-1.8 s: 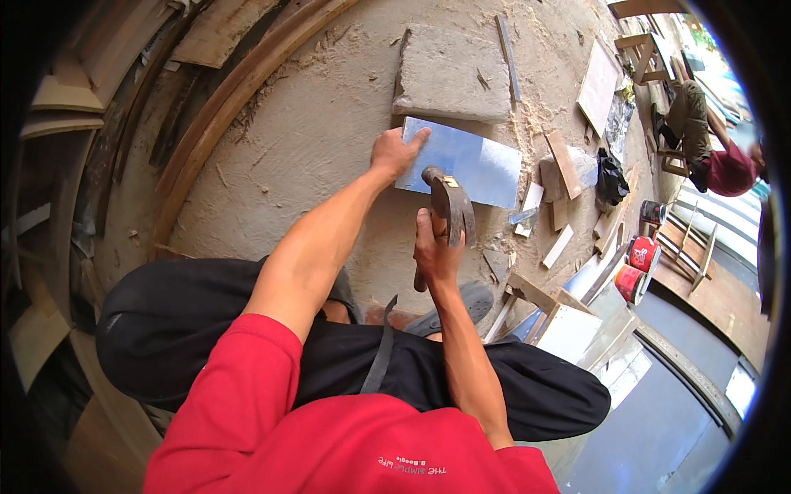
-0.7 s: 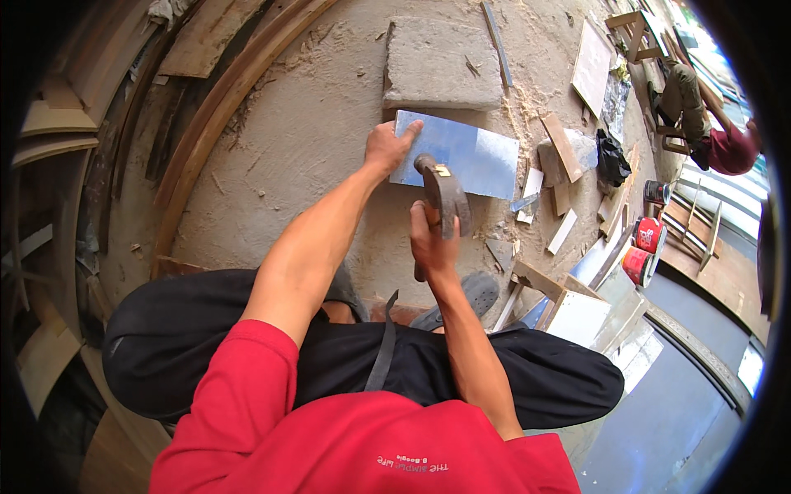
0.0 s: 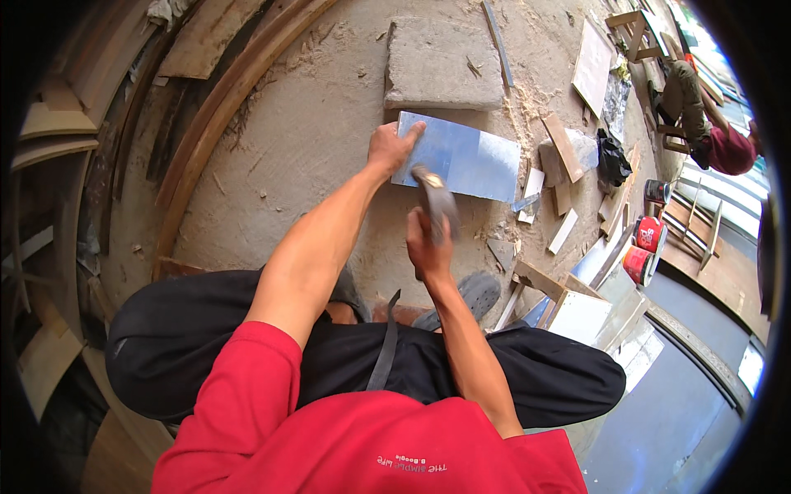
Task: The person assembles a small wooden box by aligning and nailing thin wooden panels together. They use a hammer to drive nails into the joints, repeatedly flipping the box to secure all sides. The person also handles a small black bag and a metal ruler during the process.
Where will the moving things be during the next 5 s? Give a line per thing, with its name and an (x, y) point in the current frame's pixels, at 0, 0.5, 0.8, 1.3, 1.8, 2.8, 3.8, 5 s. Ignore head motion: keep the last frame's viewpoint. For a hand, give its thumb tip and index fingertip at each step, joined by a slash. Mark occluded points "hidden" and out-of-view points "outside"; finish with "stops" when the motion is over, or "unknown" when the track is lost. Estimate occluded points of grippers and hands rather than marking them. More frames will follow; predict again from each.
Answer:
small wooden box with glossy blue-white panel: (456, 158) (456, 158) (456, 157) (457, 161) (450, 158) (439, 150) (463, 159) (464, 151)
claw hammer with wooden handle: (433, 220) (432, 213) (426, 206) (429, 206) (476, 245) stops
left hand: (423, 126)/(410, 139) (423, 124)/(413, 138) (423, 123)/(413, 138) (423, 126)/(413, 138) (403, 145)/(382, 158) (386, 147)/(366, 160) (443, 121)/(411, 136) (438, 98)/(432, 121)
right hand: (408, 213)/(415, 216) (416, 210)/(421, 208) (413, 209)/(417, 211) (417, 211)/(419, 209) (477, 247)/(479, 241) (489, 177)/(485, 178) (505, 162)/(504, 172) (484, 174)/(500, 170)

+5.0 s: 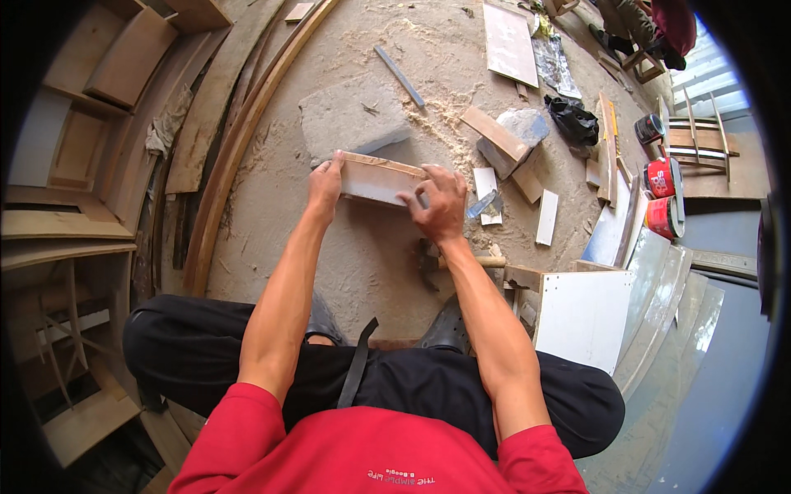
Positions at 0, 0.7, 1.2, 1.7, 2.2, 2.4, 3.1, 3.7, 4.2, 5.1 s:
small wooden box with glossy blue-white panel: (384, 182) (397, 178) (390, 192) stops
small steel nail: hidden hidden hidden hidden (379, 114) (396, 114) (451, 175) (389, 163) (382, 163) (383, 162)
left hand: (342, 149)/(351, 169) (334, 166)/(344, 177) (347, 227)/(347, 233) (349, 189)/(331, 181) (378, 193)/(369, 194) (380, 203)/(371, 194) (385, 173)/(382, 166) (395, 170)/(392, 162) (384, 166)/(385, 162) (387, 164)/(389, 162)
right hand: (406, 194)/(424, 183) (459, 173)/(453, 178) (445, 193)/(447, 188) (407, 129)/(408, 123) (390, 115)/(393, 114) (400, 123)/(407, 123) (452, 159)/(452, 158) (396, 162)/(398, 159) (435, 207)/(442, 205) (440, 264)/(457, 258)

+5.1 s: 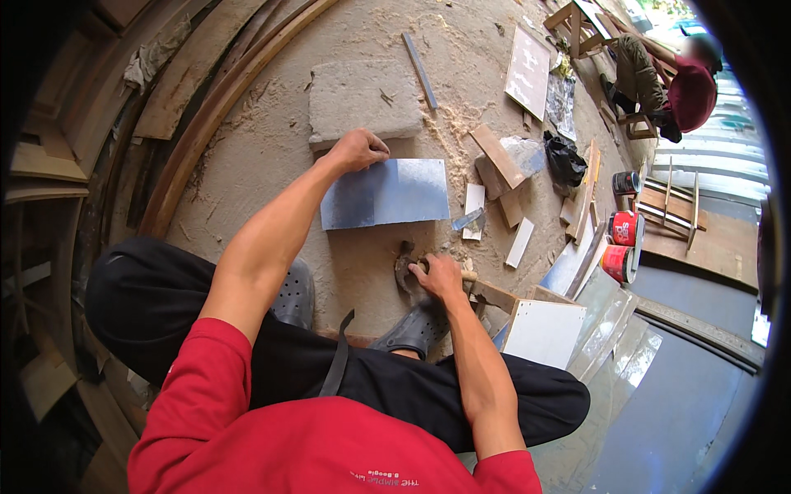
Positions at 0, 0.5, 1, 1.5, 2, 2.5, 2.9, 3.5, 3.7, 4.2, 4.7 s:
claw hammer with wooden handle: (425, 272) (426, 272) (425, 271) (423, 267) (428, 241) (415, 181) (407, 182) (421, 182) (420, 181) (406, 179) (405, 183)
left hand: (385, 158)/(386, 156) (385, 159)/(387, 155) (383, 159)/(387, 156) (383, 159)/(384, 154) (384, 159)/(386, 154) (387, 163)/(387, 158) (386, 163)/(387, 160) (362, 153)/(368, 145) (344, 158)/(337, 148) (347, 163)/(336, 166) (347, 162)/(338, 166)
right hand: (412, 267)/(428, 263) (413, 267)/(428, 263) (415, 274)/(423, 261) (415, 272)/(424, 258) (416, 238)/(423, 231) (401, 173)/(410, 168) (397, 178)/(405, 165) (407, 176)/(416, 175) (406, 173)/(415, 184) (401, 176)/(409, 171) (400, 177)/(405, 184)

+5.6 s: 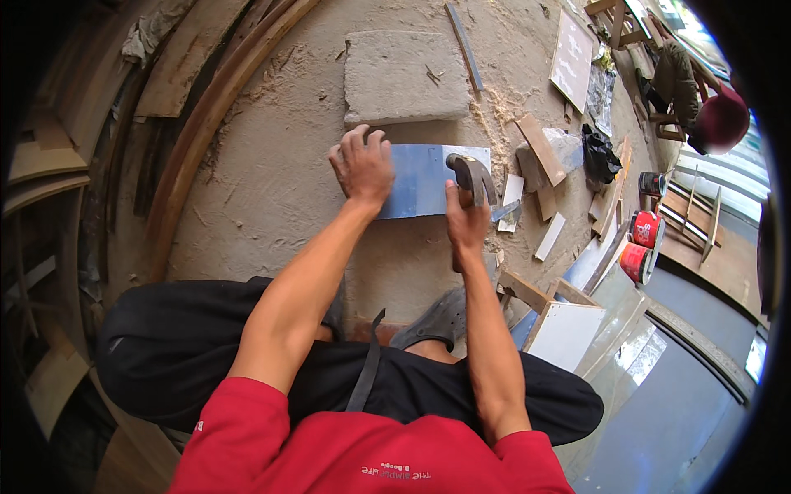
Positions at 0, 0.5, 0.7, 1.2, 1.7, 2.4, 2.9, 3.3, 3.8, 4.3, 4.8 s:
claw hammer with wooden handle: (467, 196) (464, 189) (468, 188) (454, 174) (470, 207) (484, 190) (482, 182) (455, 183) (480, 185) (477, 193) (468, 192)
left hand: (393, 144)/(382, 136) (408, 153)/(393, 150) stops
right hand: (454, 185)/(460, 180) (448, 177)/(455, 168) (449, 172)/(453, 163) (445, 168)/(448, 162) (459, 197)/(472, 198) (469, 183)/(475, 186) (455, 166)/(452, 185) (447, 174)/(446, 174) (455, 169)/(453, 173) (462, 186)/(472, 187) (466, 182)/(470, 185)

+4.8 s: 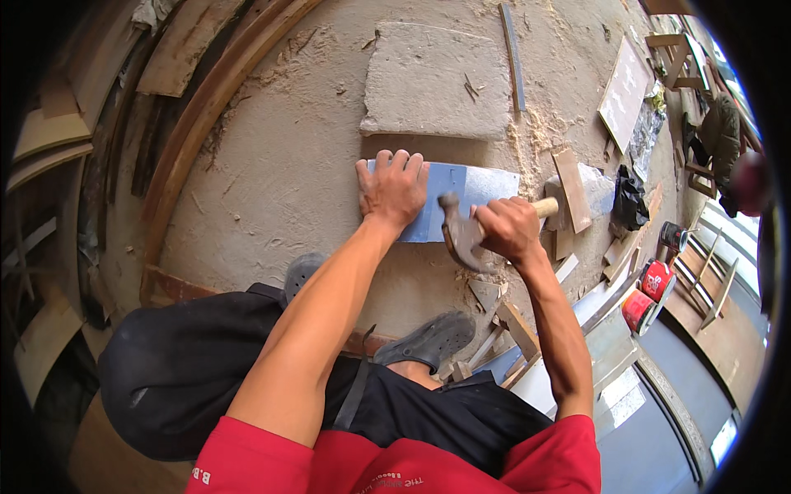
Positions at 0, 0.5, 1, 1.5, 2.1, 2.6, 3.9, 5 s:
small wooden box with glossy blue-white panel: (442, 201) (441, 201) (438, 201) (441, 200) (442, 201) (442, 196) (449, 171) (445, 171)
claw hammer with wooden handle: (484, 225) (517, 207) (509, 210) (475, 197) (482, 198) (530, 234) (469, 258) (465, 259)
left hand: (425, 167)/(418, 162) (424, 166)/(417, 160) (425, 164)/(417, 157) (425, 162)/(418, 159) (427, 161)/(419, 160) (448, 211)/(449, 158) (416, 201)/(456, 167) (435, 51)/(412, 55)
right hand: (485, 213)/(489, 218) (492, 190)/(496, 210) (482, 192)/(479, 212) (462, 195)/(461, 196) (463, 192)/(463, 193) (516, 248)/(519, 246) (467, 273)/(471, 264) (461, 269)/(463, 261)

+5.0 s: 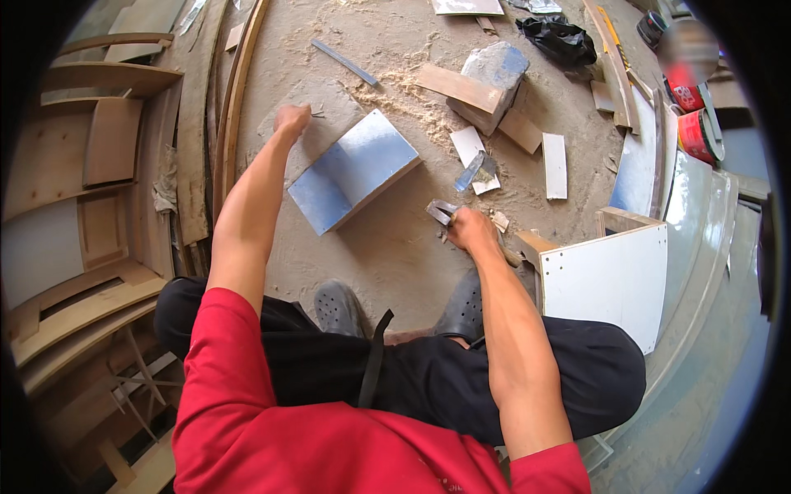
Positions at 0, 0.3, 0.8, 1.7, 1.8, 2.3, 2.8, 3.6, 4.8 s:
small steel nail: (313, 115) (295, 111) (336, 143) (370, 173) (371, 175) (370, 180) (369, 182) (366, 181) (362, 185)
left hand: (308, 109)/(302, 123) (295, 112)/(289, 124) (331, 149)/(339, 148) (372, 179)/(372, 171) (371, 179)/(373, 172) (371, 184)/(372, 178) (371, 183)/(369, 179) stops

